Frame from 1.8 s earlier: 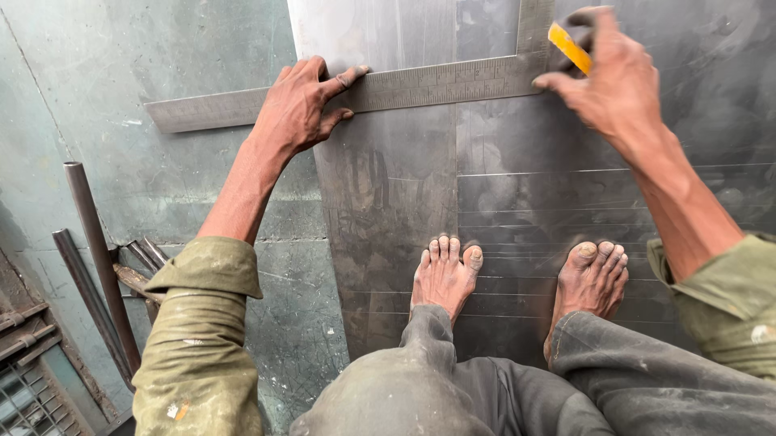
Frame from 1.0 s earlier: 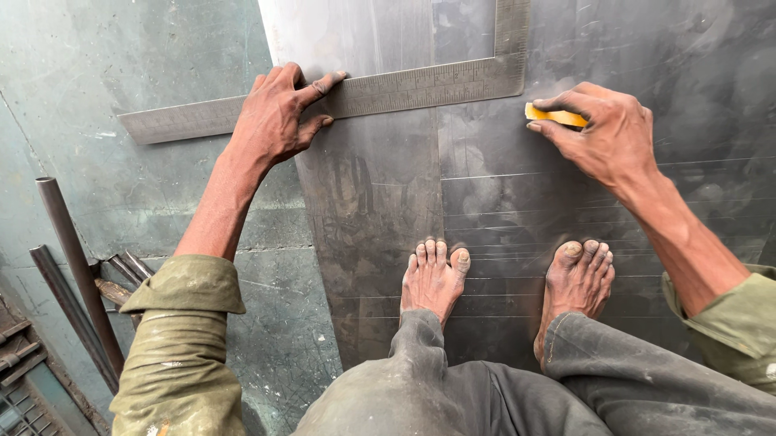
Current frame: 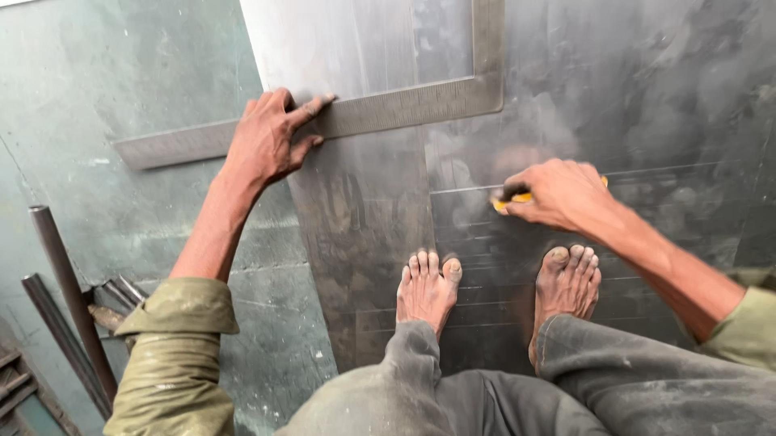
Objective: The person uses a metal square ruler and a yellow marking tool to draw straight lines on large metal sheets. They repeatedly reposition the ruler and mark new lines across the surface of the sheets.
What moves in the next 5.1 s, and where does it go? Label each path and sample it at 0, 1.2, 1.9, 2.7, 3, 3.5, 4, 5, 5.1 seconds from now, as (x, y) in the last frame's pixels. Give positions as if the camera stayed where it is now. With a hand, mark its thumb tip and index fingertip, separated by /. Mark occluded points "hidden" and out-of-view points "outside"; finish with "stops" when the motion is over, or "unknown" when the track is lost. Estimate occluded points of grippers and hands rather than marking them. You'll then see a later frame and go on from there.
L-shaped metal square ruler: (376, 113) (373, 101) (437, 99) (437, 97) (437, 96) (434, 98) (432, 102) stops
yellow marking tool: (519, 200) (539, 78) (581, 57) (593, 56) (547, 125) (534, 117) (543, 122) (553, 123) (553, 119)
left hand: (316, 137)/(329, 91) (314, 132)/(323, 89) (368, 129)/(381, 81) (372, 125)/(388, 78) (372, 125)/(386, 77) stops
right hand: (502, 200)/(508, 181) (514, 95)/(525, 62) (556, 71)/(575, 60) (572, 70)/(594, 45) (527, 132)/(534, 113) (519, 134)/(533, 123) (527, 128)/(534, 113) (533, 131)/(540, 114) (534, 121)/(544, 108)

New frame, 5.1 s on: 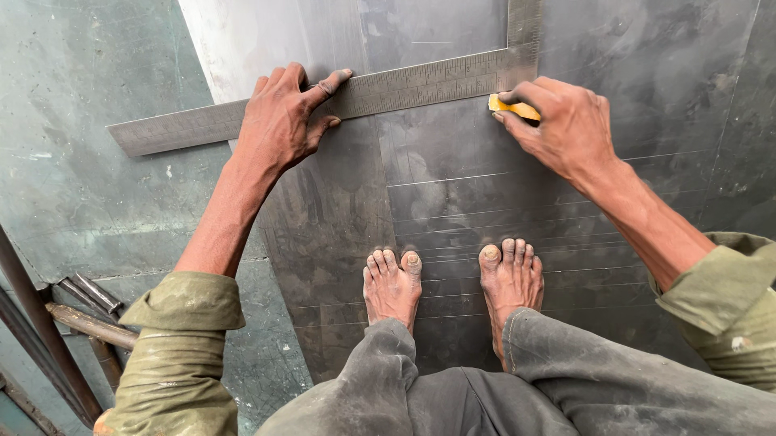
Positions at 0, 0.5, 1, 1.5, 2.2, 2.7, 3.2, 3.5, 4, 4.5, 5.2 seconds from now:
L-shaped metal square ruler: (394, 88) (394, 88) (388, 93) (385, 92) (386, 95) (383, 90) (378, 93) (379, 94) (380, 95) (381, 92) (465, 29)
yellow marking tool: (520, 109) (523, 108) (512, 184) (531, 110) (533, 113) (508, 179) (536, 111) (532, 108) (540, 110) (615, 174) (650, 5)
left hand: (334, 120)/(346, 70) (333, 122)/(345, 72) (331, 121)/(344, 71) (329, 126)/(340, 75) (328, 124)/(340, 74) (324, 125)/(337, 75) (319, 125)/(330, 76) (318, 126)/(328, 75) (320, 127)/(332, 78) (319, 122)/(332, 73) (408, 62)/(426, 3)
right hand: (502, 111)/(511, 98) (504, 121)/(511, 104) (492, 185)/(493, 165) (510, 124)/(518, 105) (518, 120)/(518, 100) (508, 183)/(525, 167) (519, 119)/(524, 101) (516, 109)/(526, 95) (522, 122)/(527, 102) (553, 207)/(555, 192) (625, 35)/outside

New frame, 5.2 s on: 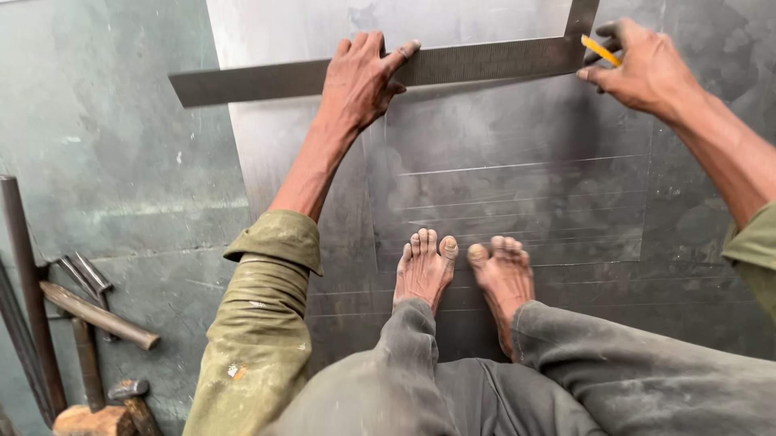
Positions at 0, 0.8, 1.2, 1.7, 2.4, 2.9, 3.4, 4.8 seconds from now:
L-shaped metal square ruler: (449, 64) (459, 78) (458, 73) (414, 100) (410, 103) (405, 103) (406, 105) (397, 109)
yellow marking tool: (603, 51) (622, 44) (609, 44) (554, 85) (554, 85) (549, 88) (569, 111) (543, 123)
left hand: (400, 89)/(415, 40) (397, 102)/(414, 54) (390, 102)/(404, 51) (354, 125)/(366, 81) (348, 132)/(360, 86) (346, 132)/(358, 86) (344, 129)/(359, 86) (340, 131)/(354, 90)
right hand: (584, 74)/(605, 30) (590, 55)/(599, 54) (579, 43)/(585, 56) (541, 101)/(546, 81) (530, 100)/(536, 71) (527, 102)/(533, 72) (553, 119)/(553, 94) (527, 129)/(535, 114)

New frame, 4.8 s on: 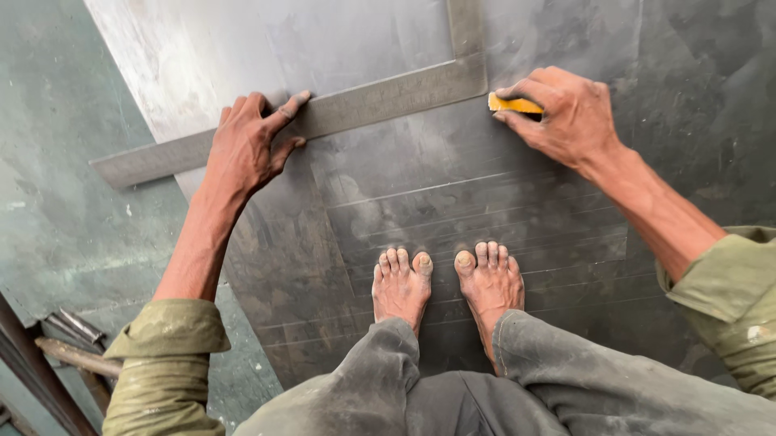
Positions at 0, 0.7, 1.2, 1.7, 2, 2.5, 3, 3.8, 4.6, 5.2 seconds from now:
L-shaped metal square ruler: (358, 107) (357, 106) (402, 87) (406, 87) (407, 87) (400, 90) stops
yellow marking tool: (519, 105) (511, 157) (569, 27) (584, 28) (578, 37) (533, 100) (519, 185) (517, 207) (522, 193) (545, 100)
left hand: (299, 141)/(305, 94) (303, 142)/(308, 92) (341, 127)/(346, 76) (341, 127)/(348, 73) (342, 128)/(349, 73) (341, 128)/(348, 76) (342, 125)/(352, 72) (339, 127)/(349, 74) stops
right hand: (501, 113)/(508, 95) (494, 177)/(495, 148) (456, 260)/(474, 251) (462, 257)/(479, 249) (458, 247)/(473, 245) (513, 116)/(524, 101) (507, 178)/(506, 155) (502, 203)/(503, 183) (507, 191)/(511, 173) (522, 113)/(531, 94)

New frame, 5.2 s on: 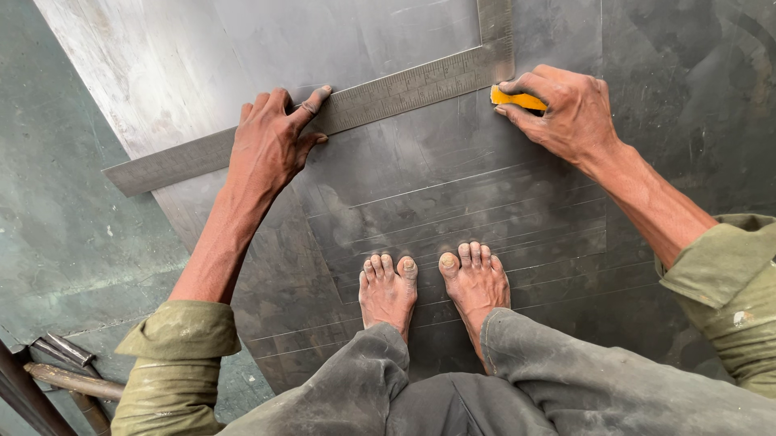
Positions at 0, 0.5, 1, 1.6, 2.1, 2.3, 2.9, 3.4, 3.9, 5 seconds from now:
L-shaped metal square ruler: (378, 99) (378, 99) (381, 88) (360, 85) (236, 119) (225, 112) (375, 97) (435, 76) (439, 72) (245, 111)
yellow marking tool: (523, 99) (516, 165) (522, 82) (522, 0) (542, 68) (580, 21) (619, 47) (590, 88) (598, 86) (435, 101)
left hand: (323, 138)/(326, 87) (323, 136)/(326, 85) (325, 130)/(328, 79) (306, 123)/(302, 78) (225, 198)/(189, 189) (224, 198)/(184, 188) (287, 168)/(280, 113) (329, 134)/(337, 84) (331, 129)/(342, 81) (247, 212)/(206, 199)
right hand: (502, 113)/(508, 94) (505, 168)/(505, 153) (497, 97)/(508, 80) (507, 17)/outside (519, 77)/(526, 56) (588, 29)/(586, 23) (622, 44)/(632, 27) (592, 58)/(599, 46) (597, 52)/(604, 38) (415, 109)/(433, 99)

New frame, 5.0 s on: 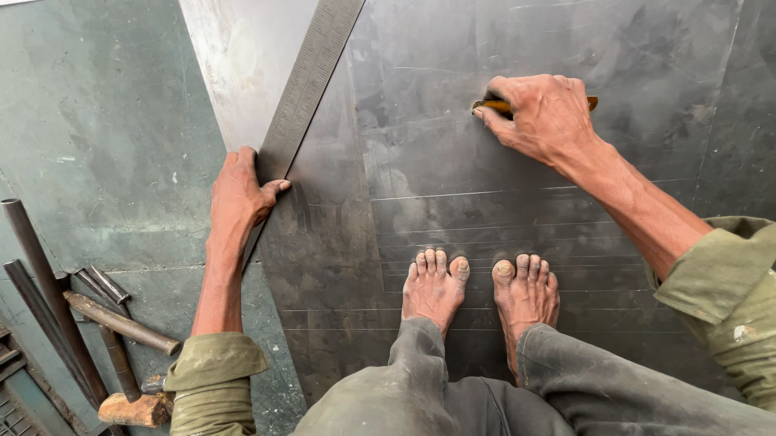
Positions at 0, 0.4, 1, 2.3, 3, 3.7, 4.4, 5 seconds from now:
L-shaped metal square ruler: (307, 85) (308, 88) (304, 80) (448, 89) (466, 85) (455, 81) (455, 78) (342, 103)
yellow marking tool: (503, 107) (499, 111) (517, 71) (616, 20) (633, 26) (633, 34) (608, 39) (491, 56)
left hand: (290, 184)/(253, 164) (292, 186)/(255, 163) (287, 180)/(251, 159) (325, 135)/(309, 88) (461, 101)/(458, 57) (438, 101)/(428, 59) (451, 97)/(438, 56) (354, 122)/(337, 89)
right hand: (481, 111)/(501, 104) (482, 115)/(502, 109) (498, 71)/(518, 58) (587, 52)/(614, 27) (595, 49)/(613, 46) (600, 49)/(616, 46) (590, 48)/(614, 31) (474, 73)/(494, 64)

